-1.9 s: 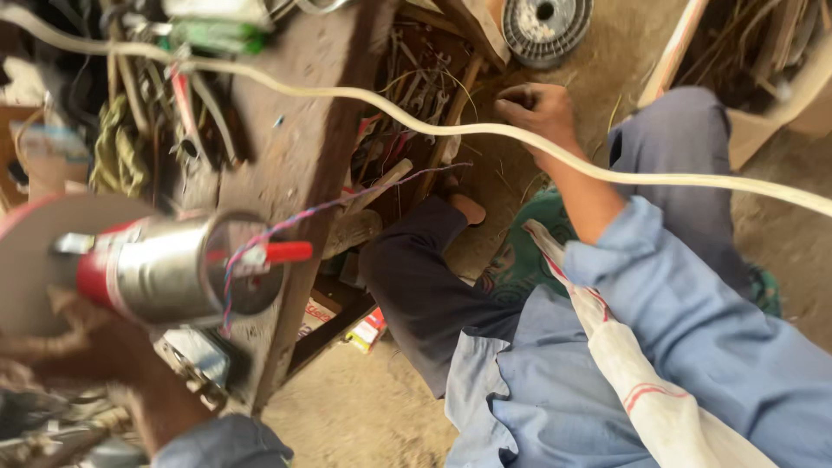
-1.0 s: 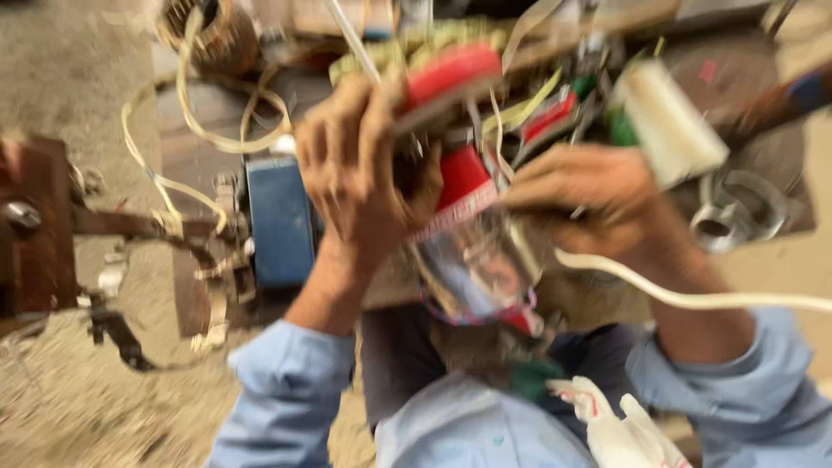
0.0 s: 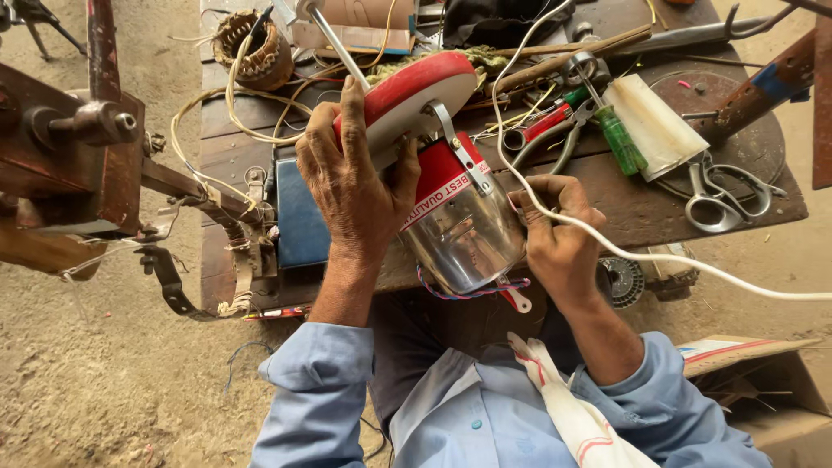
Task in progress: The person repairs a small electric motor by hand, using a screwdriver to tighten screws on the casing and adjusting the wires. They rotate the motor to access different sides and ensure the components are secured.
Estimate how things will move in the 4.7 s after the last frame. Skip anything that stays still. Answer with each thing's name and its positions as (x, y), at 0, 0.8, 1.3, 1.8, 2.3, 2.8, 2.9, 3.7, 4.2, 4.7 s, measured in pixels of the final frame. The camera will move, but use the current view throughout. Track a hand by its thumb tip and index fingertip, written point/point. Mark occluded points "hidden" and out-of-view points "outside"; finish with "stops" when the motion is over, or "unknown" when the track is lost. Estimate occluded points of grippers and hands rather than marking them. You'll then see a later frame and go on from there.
steel and red electric motor with round disc: (446, 186) (467, 171) (469, 160) (466, 169) (472, 168) (468, 178) (471, 177) (469, 165) stops
short green and black screwdriver: hidden hidden (618, 281) hidden hidden hidden hidden (561, 191) (598, 189) hidden
left hand: (409, 136)/(350, 83) (465, 100)/(422, 27) (475, 121)/(440, 26) (475, 121)/(442, 27) (471, 115)/(438, 53) (406, 195)/(374, 170) (415, 209)/(404, 185) (509, 220)/(442, 146) (530, 223)/(451, 126) (530, 216)/(450, 121)
right hand: (520, 192)/(527, 187) (538, 176)/(545, 165) (602, 220)/(600, 215) (518, 181)/(510, 161) (518, 177)/(519, 160) (560, 172)/(565, 164) (553, 173)/(557, 164) (557, 186)/(560, 179) (583, 184)/(580, 164) (545, 196)/(518, 165)

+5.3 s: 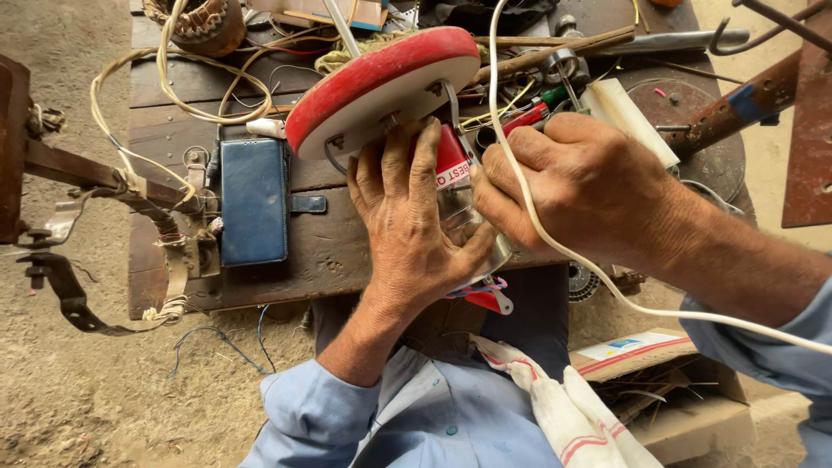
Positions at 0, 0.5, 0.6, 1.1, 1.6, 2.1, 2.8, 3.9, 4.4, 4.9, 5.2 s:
steel and red electric motor with round disc: (435, 172) (417, 177) (411, 177) (437, 171) (446, 168) (427, 186) (430, 183) (438, 179) (437, 179) (450, 165) (449, 166)
short green and black screwdriver: hidden (490, 186) (505, 171) (563, 222) (545, 241) (550, 223) (546, 166) (574, 146) (538, 140) (428, 206) (387, 231)
left hand: (487, 220)/(430, 121) (477, 208)/(385, 122) (471, 211)/(383, 126) (402, 159)/(353, 124) (361, 104)/(337, 81) (440, 59)/(400, 24) (455, 56)/(418, 22) (436, 52)/(427, 19) (457, 50)/(435, 25) (474, 41)/(469, 31) (477, 41)/(474, 34)
right hand: (507, 177)/(507, 179) (476, 207)/(490, 173) (495, 192)/(502, 160) (542, 224)/(562, 201) (527, 244)/(522, 216) (545, 233)/(559, 209) (576, 158)/(580, 143) (645, 77)/(573, 143) (619, 79)/(564, 95) (422, 319)/(425, 301) (333, 329)/(335, 314)

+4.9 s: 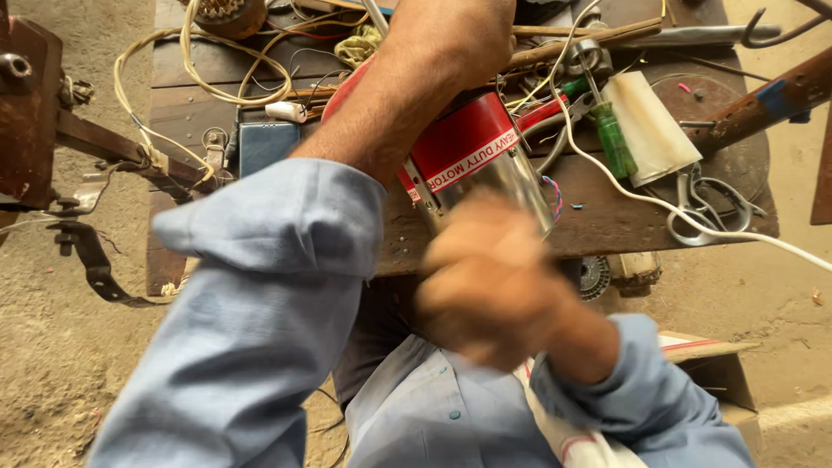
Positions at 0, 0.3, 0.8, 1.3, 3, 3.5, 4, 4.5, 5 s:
steel and red electric motor with round disc: (468, 153) (467, 155) (467, 155) (472, 154) hidden (445, 174) (436, 179) (430, 182) (450, 169)
short green and black screwdriver: (445, 194) (401, 219) (404, 215) (405, 216) (409, 224) (498, 208) (596, 190) stops
right hand: (438, 304)/(441, 285) (345, 314)/(347, 299) (336, 300)/(340, 286) (332, 289)/(336, 273) (344, 319)/(351, 300) (563, 222)/(567, 219) (474, 296)/(533, 197) (472, 304)/(522, 190) (471, 284)/(525, 230)

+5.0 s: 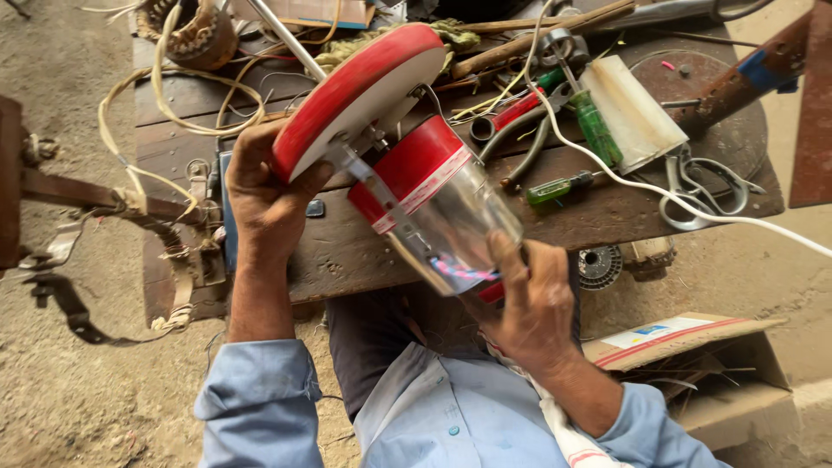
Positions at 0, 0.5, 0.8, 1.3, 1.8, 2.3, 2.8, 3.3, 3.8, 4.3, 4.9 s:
steel and red electric motor with round disc: (413, 182) (381, 207) (384, 206) (390, 203) (386, 198) (380, 198) stops
left hand: (327, 160)/(289, 116) (299, 191)/(242, 137) (334, 205)/(285, 142) (410, 214)/(325, 113) (413, 213)/(332, 110) (415, 205)/(334, 106) (416, 209)/(334, 107) stops
right hand: (457, 291)/(498, 236) (458, 312)/(443, 302) (455, 318)/(457, 295) (511, 198)/(526, 182) (490, 209)/(487, 194) (432, 215)/(424, 198) (433, 207)/(425, 191) (431, 210)/(420, 189) (426, 219)/(415, 196) (441, 229)/(420, 194) (443, 229)/(419, 193)

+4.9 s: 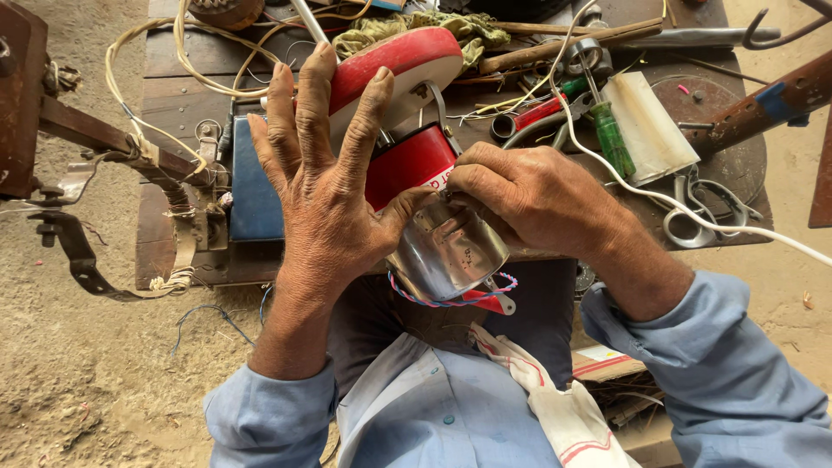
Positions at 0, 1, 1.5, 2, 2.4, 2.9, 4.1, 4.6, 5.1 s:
small metal screw: hidden hidden (447, 193) (452, 193) (456, 193) (461, 193) (481, 267) (491, 187) (461, 186)
left hand: (438, 199)/(388, 85) (439, 196)/(389, 83) (440, 205)/(391, 92) (471, 247)/(431, 184) (469, 252)/(426, 179) (467, 298)/(410, 141) (390, 110)/(380, 105) (395, 107)/(387, 110) (407, 100)/(392, 112)
right hand: (468, 220)/(453, 181) (458, 197)/(450, 178) (465, 195)/(454, 185) (448, 219)/(441, 183) (455, 201)/(447, 174) (470, 209)/(474, 196) (484, 264)/(489, 256) (495, 194)/(492, 182) (467, 200)/(469, 185)

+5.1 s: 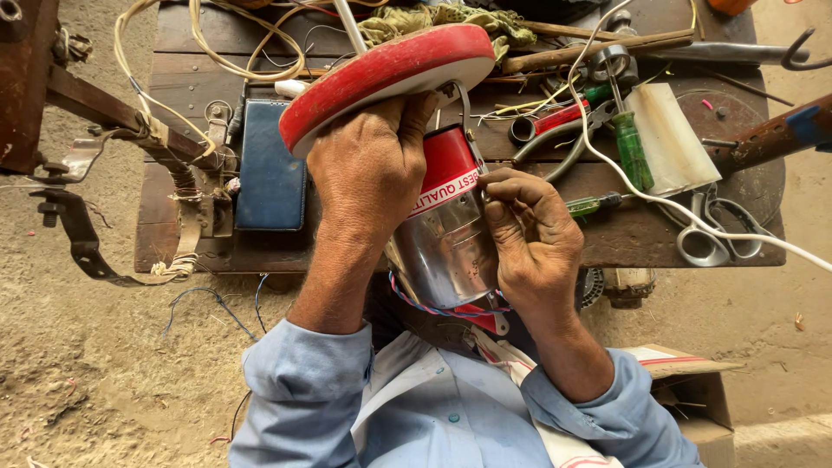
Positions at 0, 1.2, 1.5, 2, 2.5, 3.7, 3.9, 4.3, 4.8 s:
small metal screw: (484, 190) (470, 188) (465, 195) (468, 194) (469, 192) stops
right hand: (489, 205)/(492, 189) (475, 196)/(478, 181) (471, 205)/(473, 188) (475, 206)/(476, 190) (476, 204)/(477, 190) (474, 204)/(476, 188) (473, 203)/(475, 188) (470, 201)/(470, 182) (471, 201)/(474, 179)

